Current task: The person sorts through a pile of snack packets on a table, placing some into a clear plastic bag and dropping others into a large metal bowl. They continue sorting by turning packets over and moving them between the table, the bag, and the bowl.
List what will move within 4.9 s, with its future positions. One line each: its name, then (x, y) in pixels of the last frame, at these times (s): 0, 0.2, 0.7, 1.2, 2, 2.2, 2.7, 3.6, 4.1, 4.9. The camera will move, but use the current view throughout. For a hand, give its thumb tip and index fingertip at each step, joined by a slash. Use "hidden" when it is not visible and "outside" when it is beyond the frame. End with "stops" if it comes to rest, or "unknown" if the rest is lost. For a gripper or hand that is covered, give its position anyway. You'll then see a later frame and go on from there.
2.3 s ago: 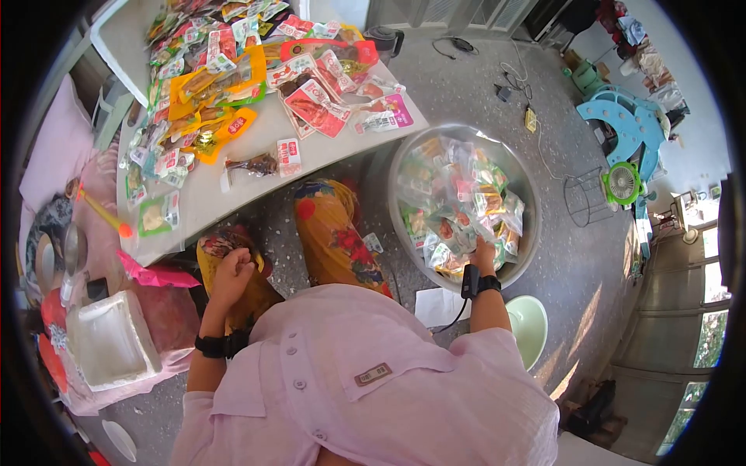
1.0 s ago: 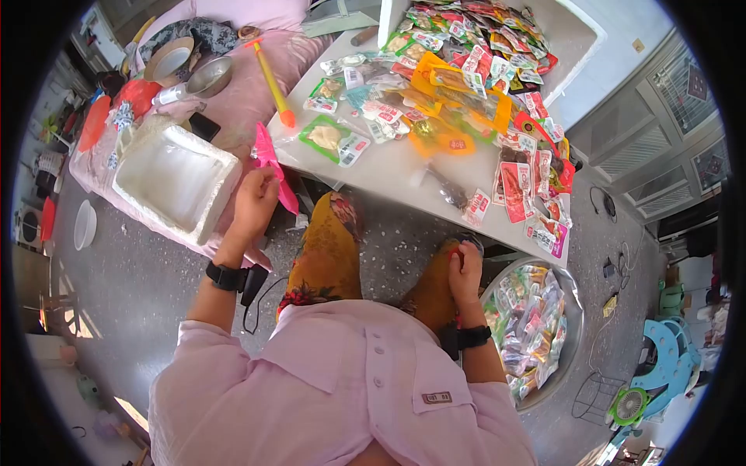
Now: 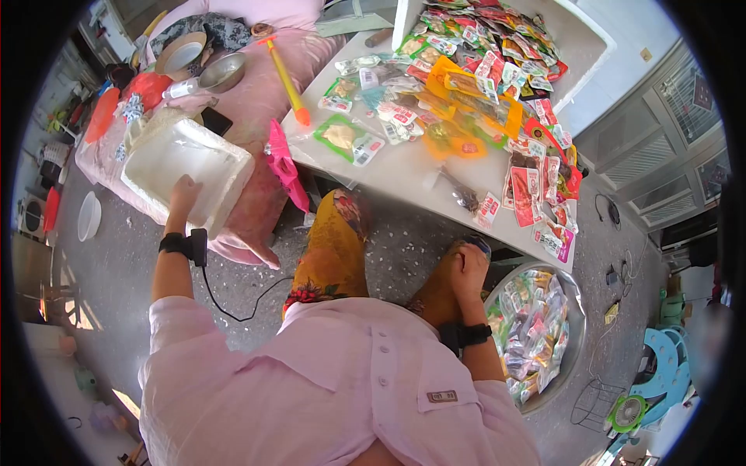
clear zip bag for dark meat packets: hidden hidden (186, 177) (328, 200) (347, 222) (351, 221) (381, 174) (379, 161) (379, 163) (389, 186)
dark meat packet with red-white label: (465, 196) (465, 196) (465, 196) (465, 196) (465, 196) (465, 196) (465, 196) (465, 196) (441, 180) (439, 252)
left hand: (198, 183)/(192, 186) (196, 177)/(191, 182) (188, 172)/(186, 176) (340, 234)/(335, 233) (376, 261)/(372, 263) (376, 258)/(367, 262) (386, 220)/(386, 216) (410, 199)/(412, 193) (410, 200)/(411, 195) (417, 216)/(423, 208)
right hand: (460, 257)/(463, 250) (459, 257)/(462, 250) (460, 257)/(463, 250) (388, 246)/(388, 240) (374, 248)/(372, 248) (380, 243)/(376, 246) (399, 217)/(397, 211) (473, 206)/(475, 208) (450, 202)/(450, 204) (457, 227)/(456, 222)

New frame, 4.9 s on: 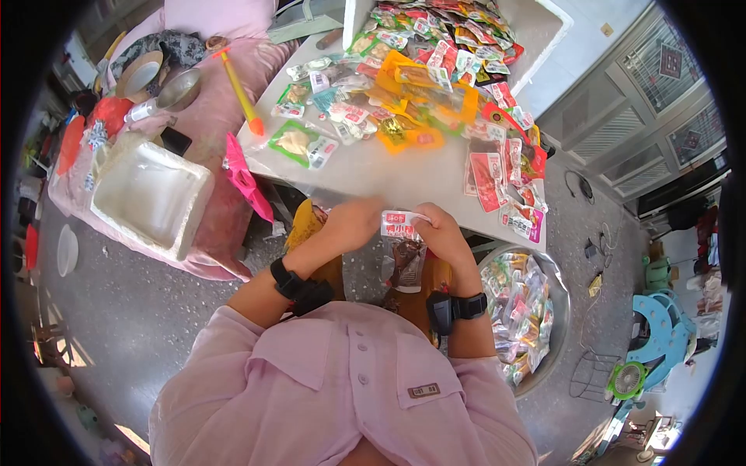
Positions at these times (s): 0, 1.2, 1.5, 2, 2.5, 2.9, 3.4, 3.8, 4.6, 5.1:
clear zip bag for dark meat packets: (344, 186) (341, 219) (329, 213) (356, 197) (351, 200) (322, 158) (316, 151) (313, 151) (316, 158) (320, 161)
dark meat packet with red-white label: (403, 247) (397, 235) (413, 251) (377, 209) (350, 202) (311, 158) (290, 140) (276, 136) (286, 140) (305, 149)
dark meat packet with red-white label: hidden hidden hidden hidden hidden (364, 118) (358, 116) (362, 128) (395, 223) (414, 198)
left hand: (375, 214)/(380, 204) (361, 196)/(359, 199) (371, 222)/(368, 218) (394, 234)/(395, 227) (400, 238)/(402, 228) (367, 183)/(371, 172) (358, 183)/(361, 176) (359, 182)/(362, 172) (373, 212)/(381, 205) (359, 201)/(353, 191)
right hand: (417, 220)/(415, 216) (407, 255)/(406, 243) (436, 260)/(434, 247) (409, 214)/(410, 202) (394, 222)/(390, 216) (374, 170)/(374, 170) (360, 118)/(356, 119) (366, 127)/(363, 123) (443, 218)/(438, 215) (452, 217)/(449, 219)

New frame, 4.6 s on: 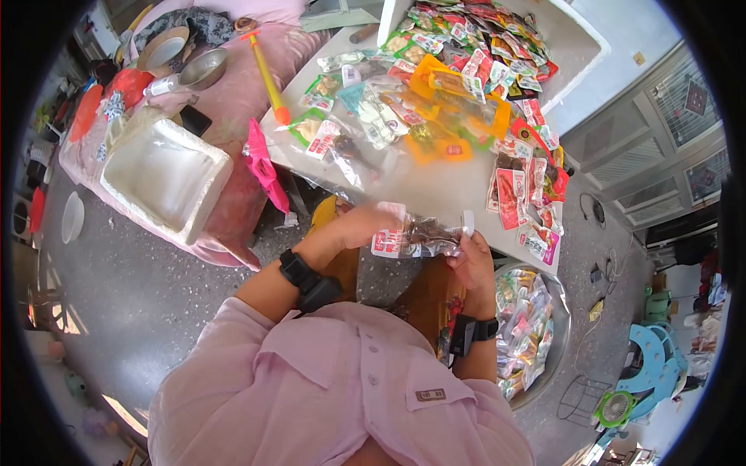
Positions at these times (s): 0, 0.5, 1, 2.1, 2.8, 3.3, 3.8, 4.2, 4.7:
dark meat packet with red-white label: (420, 234) (439, 210) (417, 200) (338, 148) (340, 150) hidden hidden hidden hidden
dark meat packet with red-white label: hidden hidden hidden (411, 112) (420, 146) (395, 186) (420, 229) (438, 219) (415, 204)
orange snack packet with white label: (439, 146) (439, 146) (439, 146) hidden (442, 141) (448, 158) stops
left hand: (397, 220)/(406, 213) (382, 205)/(377, 195) (387, 195)/(382, 193) (383, 191)/(382, 187) (392, 204)/(386, 186) (385, 188)/(392, 186) (389, 214)/(393, 207) (384, 209)/(381, 202) (388, 203)/(383, 200)
right hand: (466, 233)/(461, 229) (473, 232)/(470, 234) (450, 218)/(446, 220) (411, 124)/(409, 128) (430, 160)/(426, 161) (402, 220)/(404, 214) (463, 226)/(456, 217) (471, 233)/(469, 230) (449, 215)/(444, 209)

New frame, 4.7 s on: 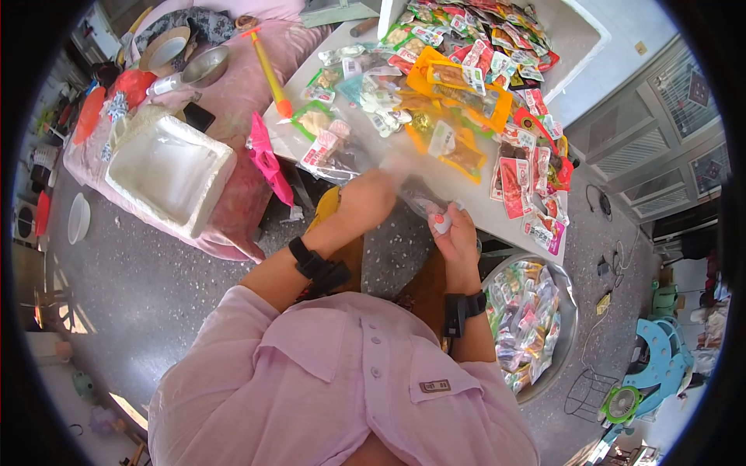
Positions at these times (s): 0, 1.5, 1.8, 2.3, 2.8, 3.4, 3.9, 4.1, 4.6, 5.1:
clear zip bag for dark meat packets: (346, 157) (384, 186) (392, 263) (432, 269) (523, 327) (531, 312) stops
left hand: (390, 191)/(385, 188) (378, 187)/(384, 180) (408, 242)/(413, 240) (420, 238)/(427, 231) (376, 232)/(378, 229) (374, 228)/(377, 227) (372, 226)/(374, 225) (361, 216)/(364, 214) (199, 160)/(190, 150) (181, 168)/(179, 172)
right hand: (452, 203)/(447, 197) (451, 224)/(471, 196) (431, 282)/(440, 264) (480, 288)/(480, 287) (538, 342)/(536, 346) (510, 391)/(511, 391) (530, 274)/(531, 271) (510, 227)/(512, 223) (465, 204)/(466, 198) (464, 206)/(465, 198)

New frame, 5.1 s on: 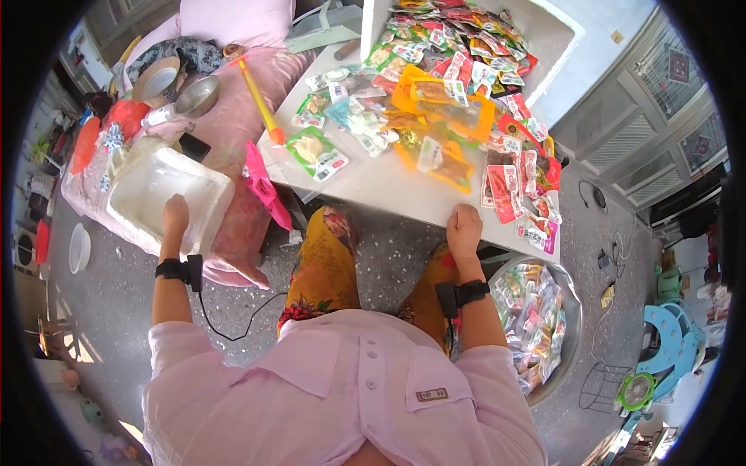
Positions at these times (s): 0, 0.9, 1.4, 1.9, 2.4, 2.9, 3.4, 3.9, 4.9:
clear zip bag for orange packets: (175, 192) (336, 178) (338, 168) (336, 175) (364, 187) (379, 193) (388, 186) (373, 178) (373, 181)
orange snack packet with white label: (439, 161) (439, 161) (440, 162) (465, 196) (434, 201) (409, 207) (393, 189) (374, 180) (376, 180)
orange snack packet with white label: hidden hidden hidden hidden hidden hidden (420, 129) (418, 127) (462, 181)
left hand: (181, 198)/(180, 202) (367, 203)/(367, 191) (381, 195)/(379, 192) (389, 202)/(386, 202) (404, 206)/(399, 205) (411, 216)/(407, 212) (412, 222)/(409, 219) (400, 208)/(397, 205) (403, 209)/(400, 210)
right hand: (456, 216)/(457, 209) (387, 191)/(383, 194) (431, 168)/(436, 160) (482, 201)/(484, 189) (447, 211)/(449, 202) (429, 217)/(422, 212) (412, 210)/(406, 206) (411, 162)/(416, 159) (487, 193)/(486, 185)

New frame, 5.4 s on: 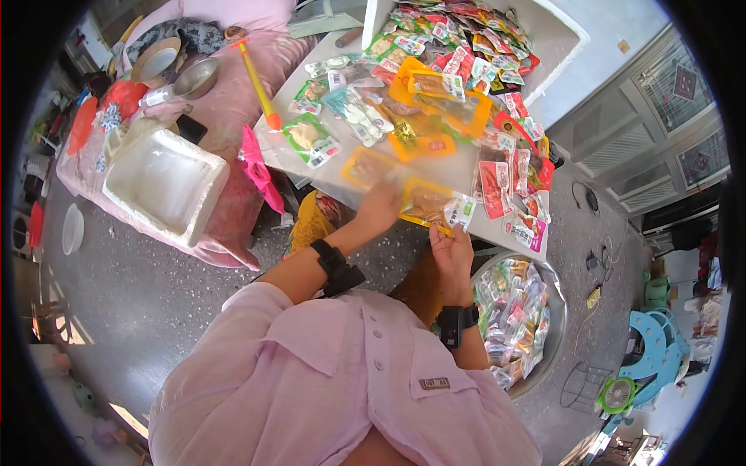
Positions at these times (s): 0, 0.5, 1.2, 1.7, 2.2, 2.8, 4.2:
clear zip bag for orange packets: (371, 172) (377, 174) (360, 178) (361, 176) (361, 176) (360, 174) (342, 178)
orange snack packet with white label: (437, 206) (424, 199) (357, 185) (358, 180) (358, 180) (357, 179) (339, 180)
light blue packet of white snacks: (357, 114) (357, 114) (357, 114) (357, 114) (357, 114) (357, 114) (327, 107)
left hand: (398, 195)/(394, 196) (410, 203)/(407, 202) (407, 205)/(406, 203) (400, 203)/(397, 200) (399, 205)/(397, 200) (396, 210)/(399, 201) (401, 213)/(403, 205)
right hand: (458, 223)/(455, 215) (441, 216)/(437, 207) (402, 197)/(395, 197) (474, 186)/(476, 182) (461, 174)/(464, 167) (400, 146)/(406, 143) (333, 143)/(337, 129)

